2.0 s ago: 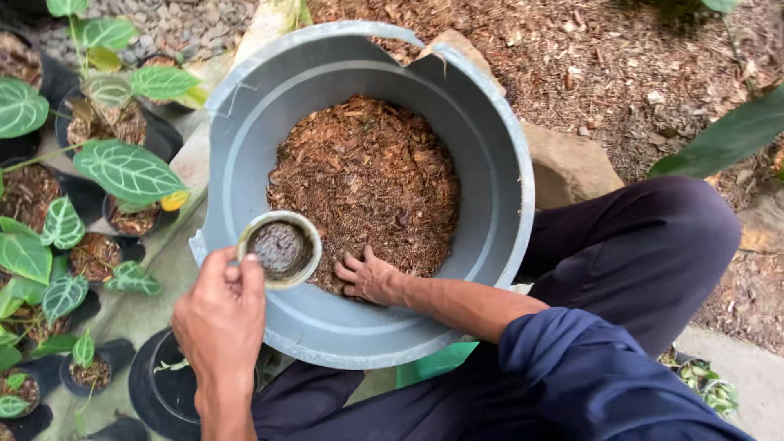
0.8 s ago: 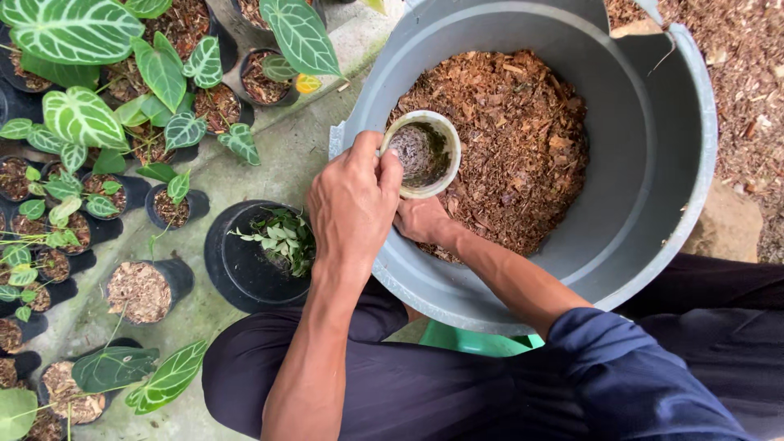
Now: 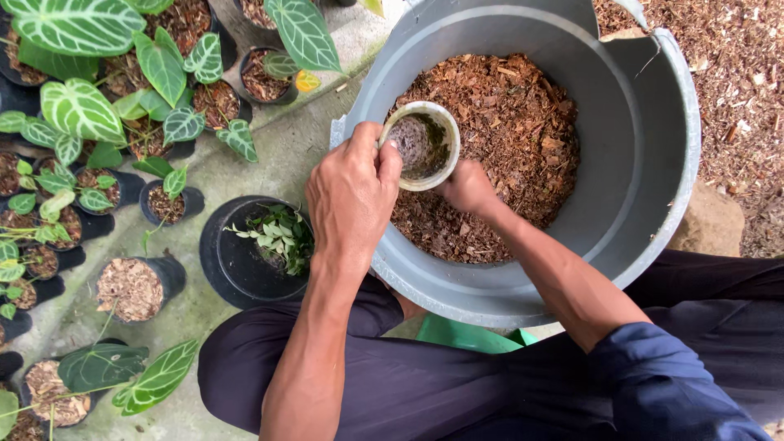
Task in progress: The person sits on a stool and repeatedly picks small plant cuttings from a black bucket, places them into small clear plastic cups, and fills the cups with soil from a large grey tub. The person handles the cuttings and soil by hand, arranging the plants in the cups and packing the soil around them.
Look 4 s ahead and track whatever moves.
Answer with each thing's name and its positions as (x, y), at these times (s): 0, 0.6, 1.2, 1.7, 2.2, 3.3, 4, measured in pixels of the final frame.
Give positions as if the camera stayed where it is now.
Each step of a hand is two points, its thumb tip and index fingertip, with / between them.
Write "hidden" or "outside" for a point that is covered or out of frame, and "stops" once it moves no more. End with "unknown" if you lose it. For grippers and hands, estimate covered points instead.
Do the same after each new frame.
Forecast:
small clear plastic cup: (419, 146) (416, 141) (393, 114) (385, 109) (406, 120) (428, 143) (432, 172)
left hand: (389, 143)/(378, 137) (383, 136)/(375, 134) (359, 115)/(353, 112) (350, 113)/(348, 112) (377, 121)/(368, 117) (404, 139)/(393, 140) (413, 168)/(401, 160)
right hand: (438, 180)/(440, 183) (435, 234)/(413, 194) (504, 221)/(501, 167) (437, 188)/(428, 148) (505, 202)/(496, 176) (492, 230)/(494, 231) (719, 242)/(730, 237)

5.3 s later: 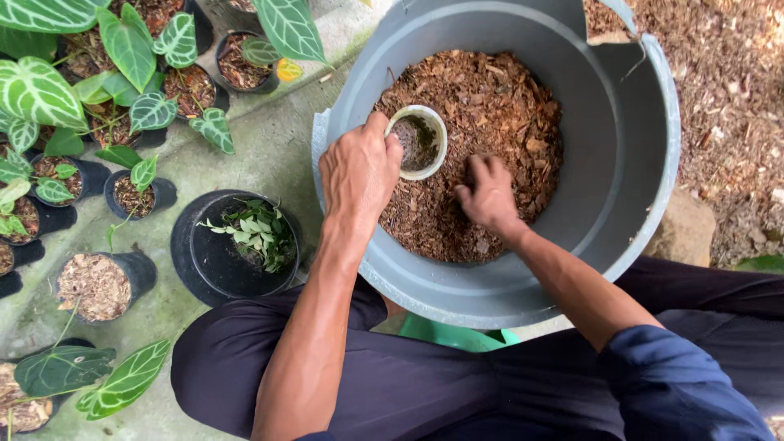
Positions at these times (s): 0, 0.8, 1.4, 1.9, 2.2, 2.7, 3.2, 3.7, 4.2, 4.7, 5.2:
small clear plastic cup: (414, 142) (430, 195) (440, 217) (435, 216) (436, 217) (436, 216) (442, 214) (433, 215) (434, 219) stops
left hand: (390, 136)/(381, 136) (411, 187)/(406, 184) (419, 213)/(417, 212) (409, 206)/(418, 205) (409, 204)/(423, 197) (426, 205)/(433, 199) (444, 227)/(452, 226) (411, 197)/(416, 195) (417, 203)/(423, 197) (423, 227)/(424, 197) (424, 224)/(428, 202)
right hand: (460, 189)/(475, 153) (464, 254)/(462, 224) (459, 211)/(465, 194) (449, 219)/(449, 203) (462, 211)/(448, 197) (472, 221)/(472, 187) (484, 243)/(485, 236) (454, 223)/(453, 206) (447, 214)/(441, 206) (464, 191)/(461, 188) (467, 245)/(469, 239)

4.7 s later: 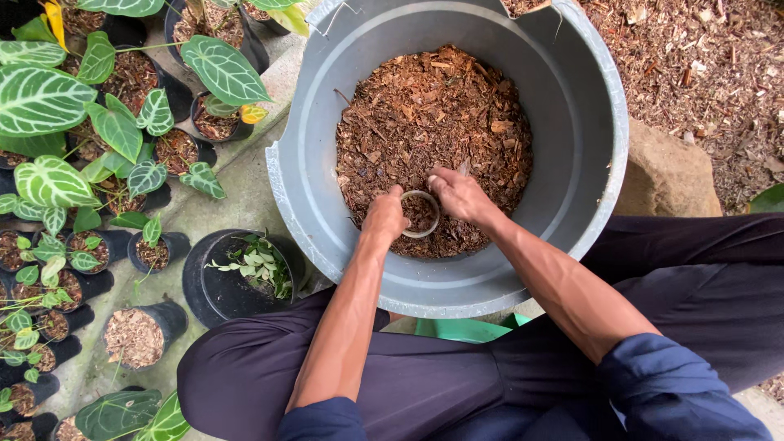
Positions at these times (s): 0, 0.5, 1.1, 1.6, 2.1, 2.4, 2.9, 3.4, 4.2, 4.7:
left hand: (407, 222)/(404, 194) (408, 219)/(408, 197) (398, 218)/(402, 201) (406, 204)/(400, 195) (408, 225)/(408, 197) (405, 218)/(396, 197) (416, 235)/(409, 185) (402, 209)/(391, 199) (398, 209)/(392, 212) (390, 202)/(385, 199)
right hand: (435, 178)/(435, 176) (460, 232)/(462, 225) (437, 199)/(423, 189) (435, 197)/(423, 193) (433, 211)/(439, 210) (432, 189)/(428, 183) (419, 194)/(418, 188) (430, 190)/(427, 196) (428, 168)/(429, 167) (462, 194)/(459, 200)

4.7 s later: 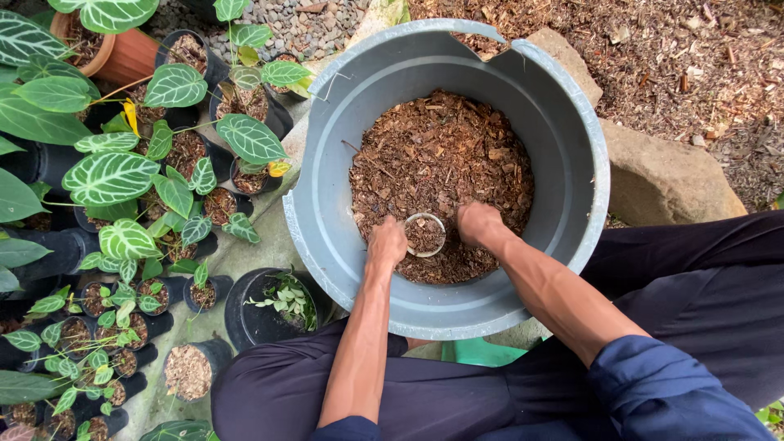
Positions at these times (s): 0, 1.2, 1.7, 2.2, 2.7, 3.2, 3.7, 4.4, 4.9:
left hand: (401, 232)/(398, 230) (414, 245)/(406, 234) (414, 246)/(406, 234) (409, 234)/(407, 236) (405, 236)/(404, 232) (424, 250)/(409, 230) (417, 225)/(408, 229) (396, 227)/(403, 227) (410, 244)/(403, 249)
right hand: (469, 219)/(468, 225) (441, 238)/(432, 222) (436, 230)/(426, 222) (440, 233)/(442, 226) (438, 207)/(432, 196) (487, 252)/(488, 250) (466, 239)/(462, 243) (435, 203)/(439, 202) (446, 213)/(441, 204)

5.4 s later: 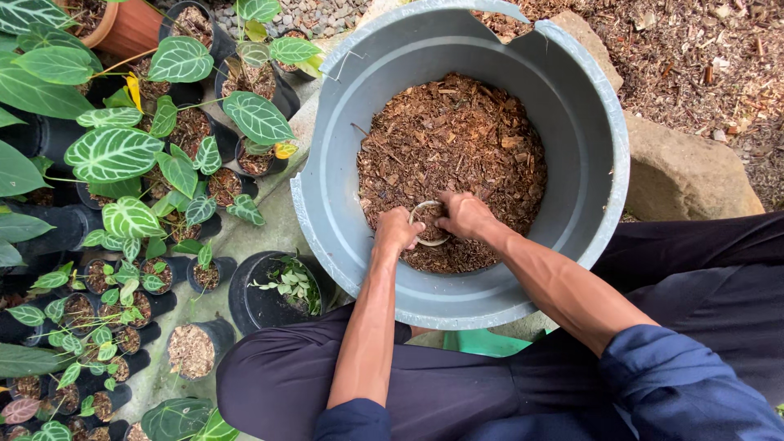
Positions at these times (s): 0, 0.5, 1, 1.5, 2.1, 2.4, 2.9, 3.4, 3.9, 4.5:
left hand: (422, 226)/(415, 229) (413, 235)/(408, 229) (403, 211)/(405, 212) (416, 221)/(409, 207) (420, 202)/(421, 202) (405, 192)/(402, 192) (423, 222)/(414, 211) (411, 216)/(410, 210) (233, 239)/(232, 233) (290, 254)/(280, 272)
right hand: (439, 223)/(445, 212) (440, 195)/(437, 185) (458, 196)/(458, 192) (436, 214)/(445, 199) (451, 199)/(447, 199) (441, 212)/(444, 207) (441, 244)/(440, 210) (431, 211)/(445, 198) (452, 165)/(457, 138) (469, 151)/(480, 144)

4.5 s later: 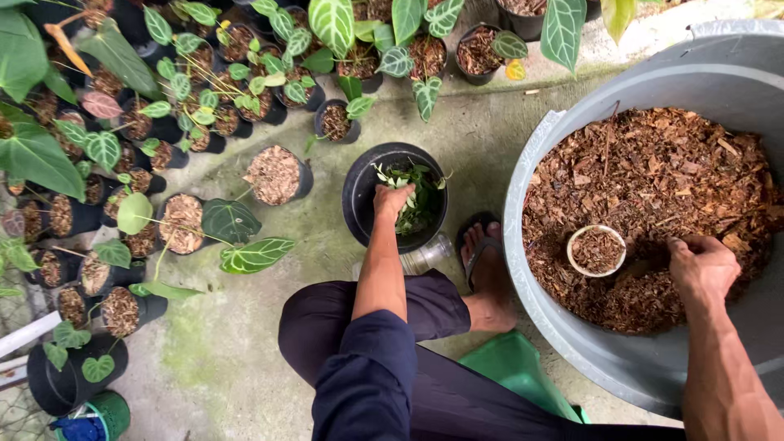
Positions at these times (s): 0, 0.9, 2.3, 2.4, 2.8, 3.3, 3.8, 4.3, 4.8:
small leafy plant cutting: hidden hidden (654, 287) (671, 296) (675, 309) (659, 298) (644, 294) (654, 293) (632, 264)
left hand: (413, 183)/(387, 189) (386, 207)/(389, 212) (629, 282)/(631, 271) (647, 289)/(651, 273) (648, 282)/(652, 275) (630, 290)/(637, 282) (639, 300)/(643, 289) (592, 248)/(597, 238) (596, 234)/(594, 236)
right hand: (673, 240)/(687, 241) (657, 244)/(663, 246) (735, 301)/(725, 287) (744, 325)/(729, 313) (696, 331)/(679, 323) (691, 320)/(673, 313) (668, 315)/(653, 307) (681, 310)/(669, 314) (662, 273)/(661, 270)

